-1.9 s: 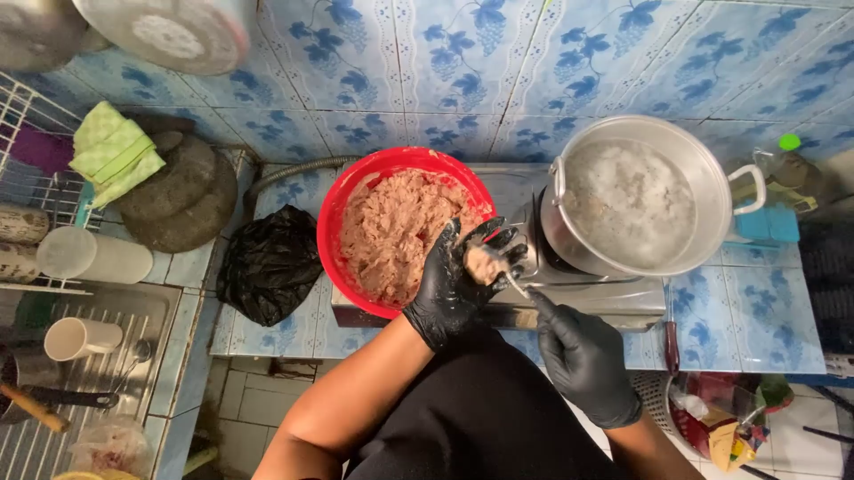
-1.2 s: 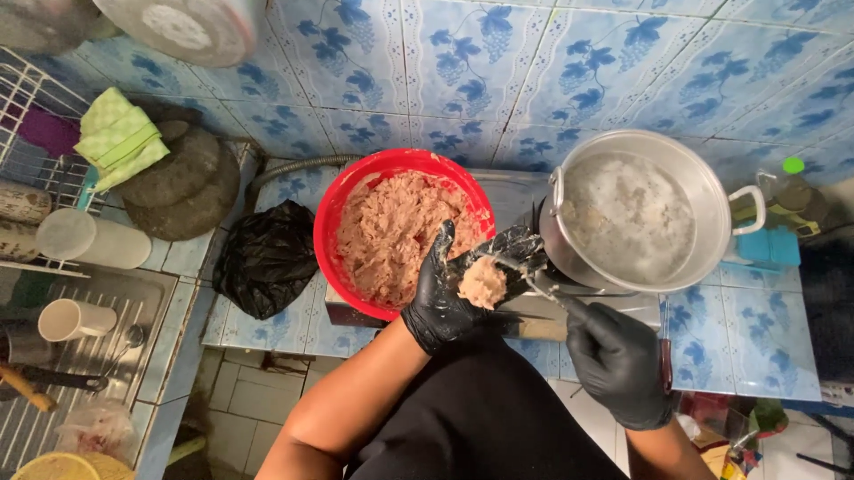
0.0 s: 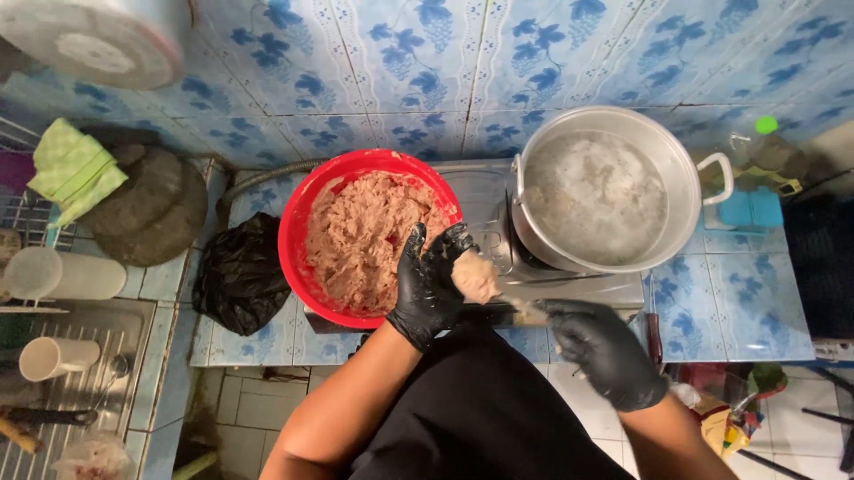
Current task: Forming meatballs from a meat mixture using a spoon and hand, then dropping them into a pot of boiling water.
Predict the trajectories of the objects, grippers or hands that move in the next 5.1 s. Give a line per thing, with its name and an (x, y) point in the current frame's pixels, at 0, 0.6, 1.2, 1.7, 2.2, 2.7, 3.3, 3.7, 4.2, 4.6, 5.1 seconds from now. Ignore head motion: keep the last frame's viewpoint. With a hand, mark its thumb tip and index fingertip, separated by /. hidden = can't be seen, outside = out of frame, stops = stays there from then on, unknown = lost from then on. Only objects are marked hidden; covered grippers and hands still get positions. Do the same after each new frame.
metal spoon: (514, 303) (629, 189) (625, 170) (714, 126) (495, 252) (421, 255) (400, 274) (397, 277) (410, 274) (418, 240) (382, 233)
raw meatball: (474, 276) (602, 168) (603, 161) hidden hidden hidden hidden hidden hidden hidden hidden
left hand: (422, 227)/(456, 232) (417, 235)/(442, 236) (408, 238)/(434, 239) (405, 241)/(418, 248) (373, 229)/(382, 225) (341, 283)/(347, 270) (345, 274)/(343, 268) (370, 281)/(350, 261) (386, 277)/(375, 265) (381, 269)/(369, 269) (384, 269)/(381, 263)
right hand: (550, 334)/(534, 314) (650, 201)/(640, 197) (640, 191)/(638, 175) (735, 187)/(726, 159) (515, 279)/(514, 288) (441, 268)/(436, 266) (413, 277)/(417, 283) (411, 274)/(407, 276) (421, 273)/(420, 273) (438, 250)/(433, 242) (392, 262)/(402, 269)

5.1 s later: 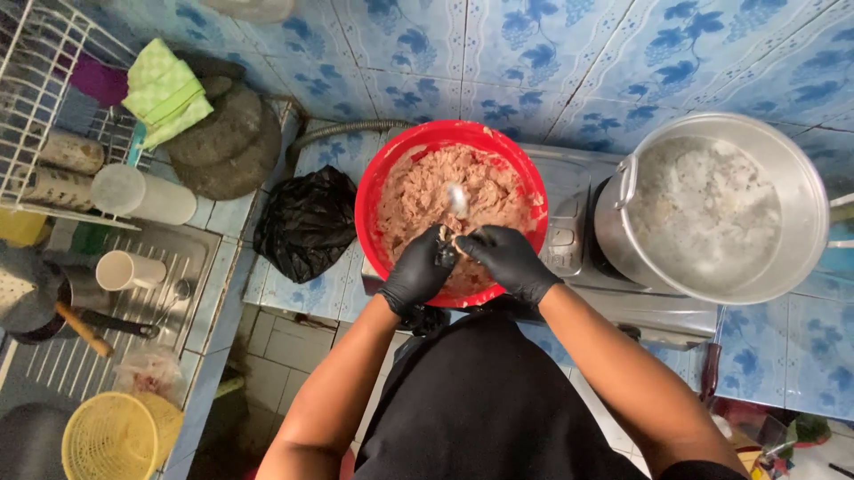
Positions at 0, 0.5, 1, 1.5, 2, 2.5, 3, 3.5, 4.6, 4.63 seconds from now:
metal spoon: (459, 211) (452, 210) (474, 199) (480, 196) (497, 199) (474, 199) (483, 202) (500, 196) (480, 234) (484, 234)
raw meatball: hidden hidden (456, 252) (445, 246) (445, 241) (424, 220) (424, 225) (411, 232) (378, 218) (379, 219)
left hand: (455, 249)/(452, 241) (465, 250)/(462, 245) (449, 225)/(461, 220) (445, 206)/(458, 205) (443, 206)/(471, 222) (411, 194)/(431, 192) (416, 200)/(426, 205) (412, 214)/(414, 217) (372, 192)/(378, 191) (373, 193)/(380, 191)
right hand: (465, 243)/(472, 251) (460, 245)/(463, 256) (462, 232)/(465, 236) (464, 230)/(463, 235) (472, 228)/(476, 241) (479, 229)/(482, 240) (476, 235)/(491, 244) (522, 210)/(523, 228) (500, 249)/(501, 246) (501, 248)/(502, 244)

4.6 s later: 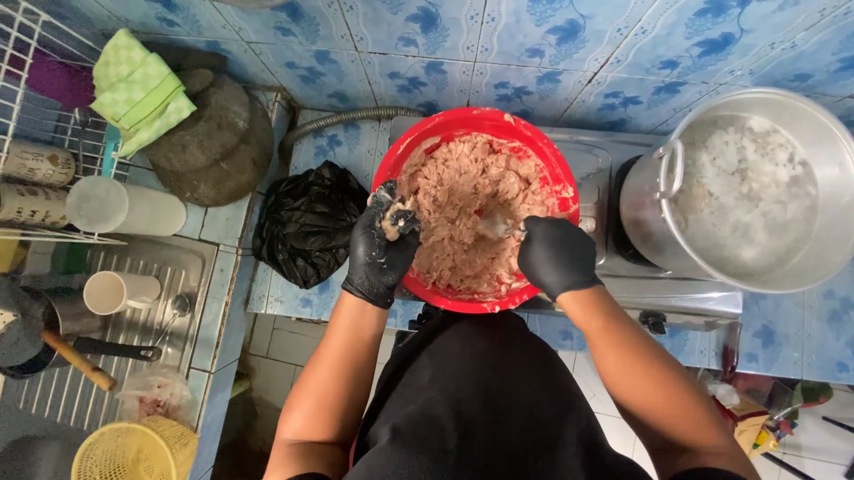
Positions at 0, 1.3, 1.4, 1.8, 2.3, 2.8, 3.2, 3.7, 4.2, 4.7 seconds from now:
metal spoon: (507, 231) (497, 215) (502, 209) (513, 201) (486, 231) (518, 183) (486, 205) (479, 205) (477, 221) (500, 201)
raw meatball: (395, 223) (407, 223) (409, 223) (432, 221) (451, 234) (417, 233) (402, 234) (402, 225) (398, 222) (415, 222)
left hand: (387, 195)/(394, 192) (394, 197)/(408, 193) (401, 204)/(412, 187) (417, 192)/(439, 186) (425, 178)/(468, 183) (410, 197)/(422, 201) (401, 191)/(414, 196) (384, 184)/(410, 191) (374, 191)/(403, 188) (395, 182)/(425, 182)
right hand: (528, 245)/(526, 239) (513, 223)/(511, 221) (519, 220)/(519, 216) (528, 211)/(528, 207) (512, 245)/(508, 249) (544, 206)/(543, 204) (500, 212)/(495, 212) (491, 212)/(492, 217) (507, 226)/(507, 237) (525, 217)/(519, 210)

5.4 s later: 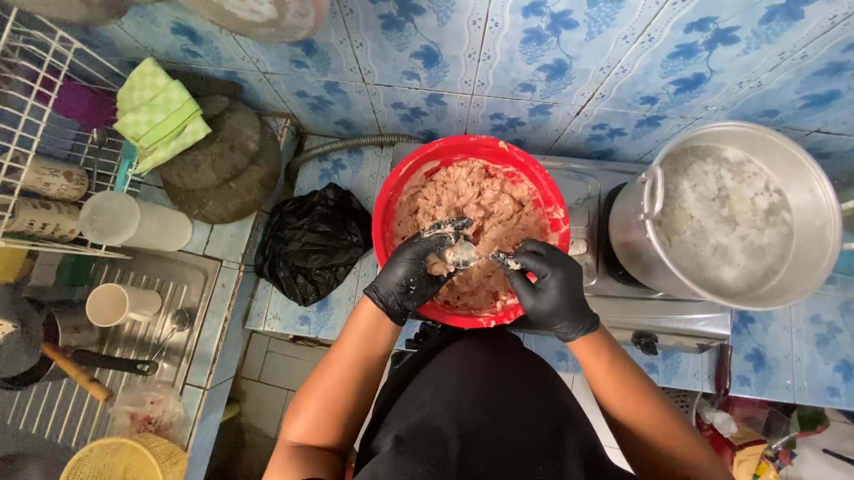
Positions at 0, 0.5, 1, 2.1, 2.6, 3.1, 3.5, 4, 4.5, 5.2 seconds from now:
metal spoon: (482, 257) (510, 232) (462, 268) (482, 220) (465, 241) (461, 267) (482, 238) (477, 267) (506, 286) (556, 283)
raw meatball: (442, 260) (429, 230) (436, 251) (389, 250) (383, 246) (383, 241) (394, 238) (436, 245) (466, 254) (462, 265)
left hand: (464, 247)/(473, 224) (412, 207)/(430, 197) (424, 210)/(461, 206) (378, 208)/(415, 196) (361, 202)/(404, 187) (351, 197)/(401, 180) (349, 201)/(403, 182) (428, 212)/(452, 205) (441, 211)/(481, 208) (451, 235)/(463, 227)
right hand: (507, 265)/(509, 269) (537, 253)/(526, 248) (490, 295)/(482, 288) (499, 245)/(493, 230) (474, 258)/(472, 250) (484, 275)/(478, 279) (525, 270)/(519, 282) (510, 283)/(501, 287) (538, 297)/(535, 310) (592, 295)/(585, 304)

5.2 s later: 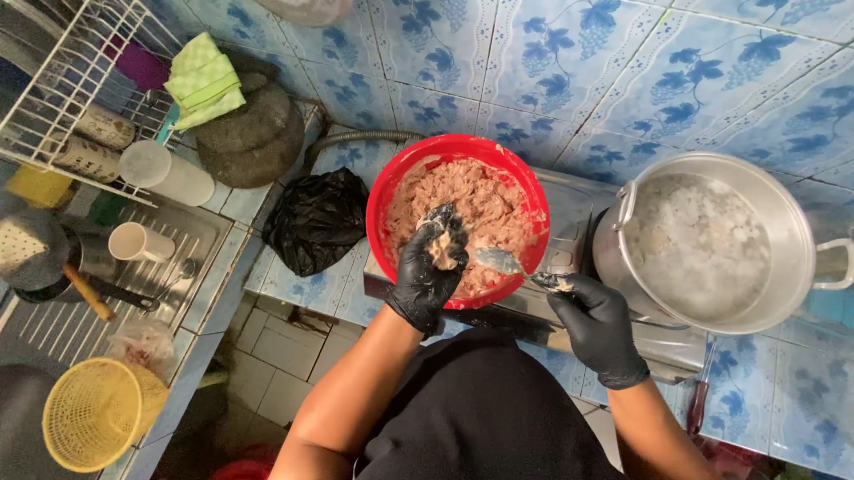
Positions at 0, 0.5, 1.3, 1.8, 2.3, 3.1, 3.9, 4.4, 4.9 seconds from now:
metal spoon: (520, 271) (513, 257) (514, 258) (513, 255) (535, 244) (485, 272) (524, 264) (538, 256) (521, 260)
raw meatball: (442, 248) (460, 234) (473, 246) (471, 243) (470, 246) (464, 238) (427, 237) (429, 239) (472, 237)
left hand: (436, 218)/(449, 214) (459, 226)/(466, 222) (463, 234)/(465, 218) (471, 232)/(467, 244) (460, 218)/(471, 218) (413, 201)/(473, 190) (400, 206)/(429, 199) (406, 213)/(433, 202) (505, 246)/(468, 214)
right hand: (551, 286)/(544, 293) (546, 276)/(536, 274) (536, 281)/(529, 282) (533, 273)/(521, 283) (563, 268)/(555, 269) (514, 301)/(501, 302) (538, 284)/(545, 288) (563, 288)/(558, 286) (545, 288)/(540, 284)

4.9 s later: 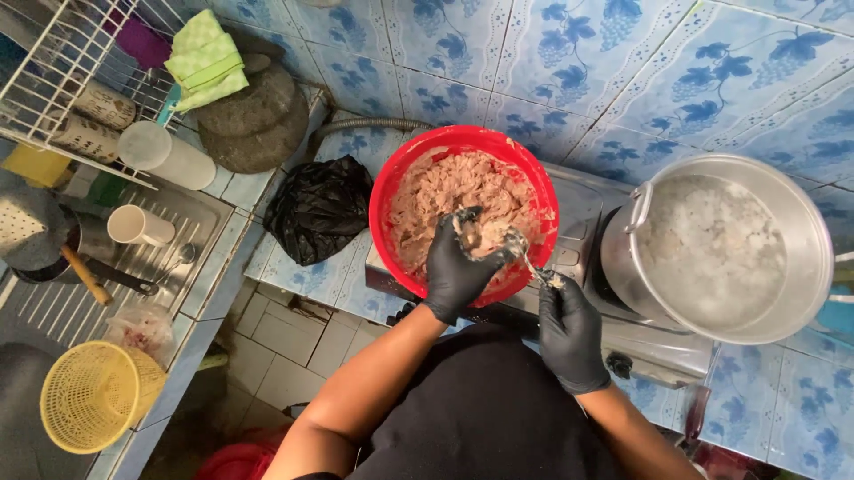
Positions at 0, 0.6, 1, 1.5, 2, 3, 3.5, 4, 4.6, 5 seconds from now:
metal spoon: (527, 261) (521, 261) (516, 262) (527, 254) (494, 261) (479, 282) (494, 259) (445, 273) (483, 244) (486, 248)
raw meatball: (478, 236) (456, 226) (464, 234) (459, 241) (455, 246) (441, 232) (438, 219) (419, 228) (424, 246) (429, 248)
left hand: (512, 247)/(474, 212) (487, 236)/(449, 203) (489, 252)/(461, 209) (428, 200)/(467, 200) (431, 213)/(468, 220) (440, 203)/(456, 197) (423, 205)/(448, 181) (416, 193)/(450, 191) (399, 182)/(464, 182) (394, 184)/(462, 176)
right hand: (551, 291)/(546, 287) (544, 287)/(539, 286) (544, 287)/(544, 297) (552, 282)/(543, 278) (519, 287)/(509, 290) (511, 314)/(500, 301) (519, 298)/(514, 290) (473, 306)/(468, 291) (504, 285)/(501, 266) (508, 294)/(505, 267)

